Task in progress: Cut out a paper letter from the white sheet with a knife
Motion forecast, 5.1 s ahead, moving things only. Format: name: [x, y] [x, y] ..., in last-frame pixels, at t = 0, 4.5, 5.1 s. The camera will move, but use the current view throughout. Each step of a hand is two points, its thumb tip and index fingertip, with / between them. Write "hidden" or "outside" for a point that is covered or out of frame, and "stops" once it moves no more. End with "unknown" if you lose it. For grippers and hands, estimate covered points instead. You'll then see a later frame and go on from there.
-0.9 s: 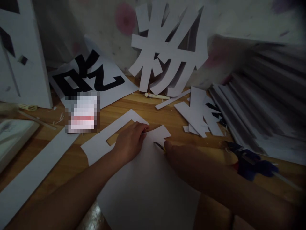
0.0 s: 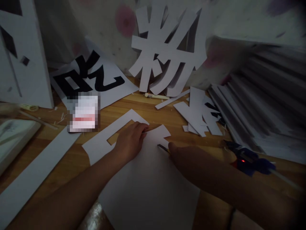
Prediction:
yellow and black utility knife: [168, 151] [190, 166] [166, 148]
right hand: [178, 154]/[170, 152] [194, 170]/[189, 169] [170, 153]/[169, 153]

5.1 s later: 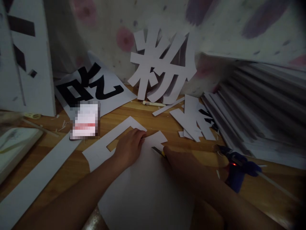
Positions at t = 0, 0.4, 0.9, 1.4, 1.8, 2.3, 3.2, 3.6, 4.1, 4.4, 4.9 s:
yellow and black utility knife: [163, 154] [162, 154] [161, 154] [162, 155] [166, 158] [172, 163] [183, 173] [188, 175] [194, 178] [179, 163] [166, 152]
right hand: [167, 158]/[166, 159] [167, 158]/[165, 158] [170, 159]/[164, 157] [171, 158]/[167, 159] [174, 161]/[169, 160] [184, 168]/[175, 163] [199, 181]/[188, 176] unknown

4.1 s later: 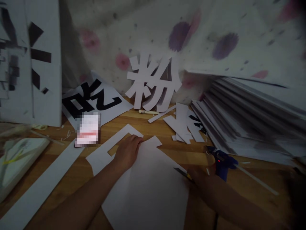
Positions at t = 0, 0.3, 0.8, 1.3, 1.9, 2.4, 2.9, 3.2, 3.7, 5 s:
yellow and black utility knife: [187, 176] [173, 163] [161, 154] [158, 155] [158, 156] [158, 157] [168, 164] [177, 171] hidden [158, 157]
right hand: [193, 180]/[185, 176] [176, 167]/[175, 167] [162, 157]/[161, 155] [160, 158]/[161, 158] [160, 158]/[160, 158] [163, 159]/[161, 159] [174, 169]/[170, 165] [183, 175]/[180, 174] unknown

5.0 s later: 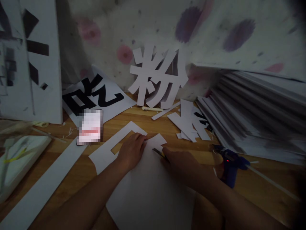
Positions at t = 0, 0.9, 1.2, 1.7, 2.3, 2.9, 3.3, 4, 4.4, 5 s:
yellow and black utility knife: [163, 155] [161, 155] [161, 155] [165, 158] [172, 163] [184, 172] [188, 176] [176, 166] [156, 158] [156, 158]
left hand: [146, 142]/[147, 140] [145, 143]/[147, 139] [145, 142]/[147, 140] [145, 142]/[147, 139] [145, 142]/[147, 140] [145, 142]/[148, 140] [145, 142]/[147, 140] [134, 134]/[139, 129] [130, 133]/[136, 131] [130, 134]/[136, 131]
right hand: [164, 158]/[165, 158] [164, 157]/[163, 156] [166, 157]/[165, 157] [170, 162]/[167, 157] [183, 168]/[176, 164] [197, 177]/[191, 178] [195, 180]/[189, 177] [177, 167]/[181, 170] [158, 160]/[161, 164] [158, 161]/[160, 164]

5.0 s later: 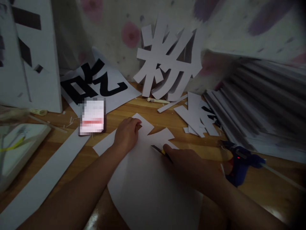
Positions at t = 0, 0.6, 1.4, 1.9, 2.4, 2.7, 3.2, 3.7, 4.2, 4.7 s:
yellow and black utility knife: [163, 152] [167, 150] [163, 152] [161, 151] [162, 153] [164, 153] [165, 155] [168, 157] [171, 160] [174, 162]
left hand: [135, 126]/[141, 123] [135, 126]/[141, 124] [135, 126]/[141, 123] [149, 133]/[148, 125] stops
right hand: [165, 155]/[167, 158] [169, 153]/[171, 157] [165, 156]/[167, 158] [165, 153]/[166, 153] [169, 154]/[167, 156] [170, 156]/[168, 157] [175, 160]/[169, 158] [178, 161]/[173, 161] [181, 164]/[177, 164] [183, 167]/[178, 165]

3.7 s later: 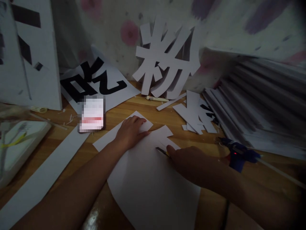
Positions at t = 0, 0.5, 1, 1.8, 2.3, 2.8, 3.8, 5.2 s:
yellow and black utility knife: [166, 153] [169, 156] [172, 158] [179, 165] [183, 169] [187, 172] [162, 148] [160, 147]
right hand: [176, 157]/[172, 157] [179, 160]/[175, 160] [181, 162]/[177, 161] [197, 175]/[183, 168] [200, 179]/[183, 164] [206, 186]/[186, 168] [163, 151]/[165, 152] [163, 151]/[164, 151]

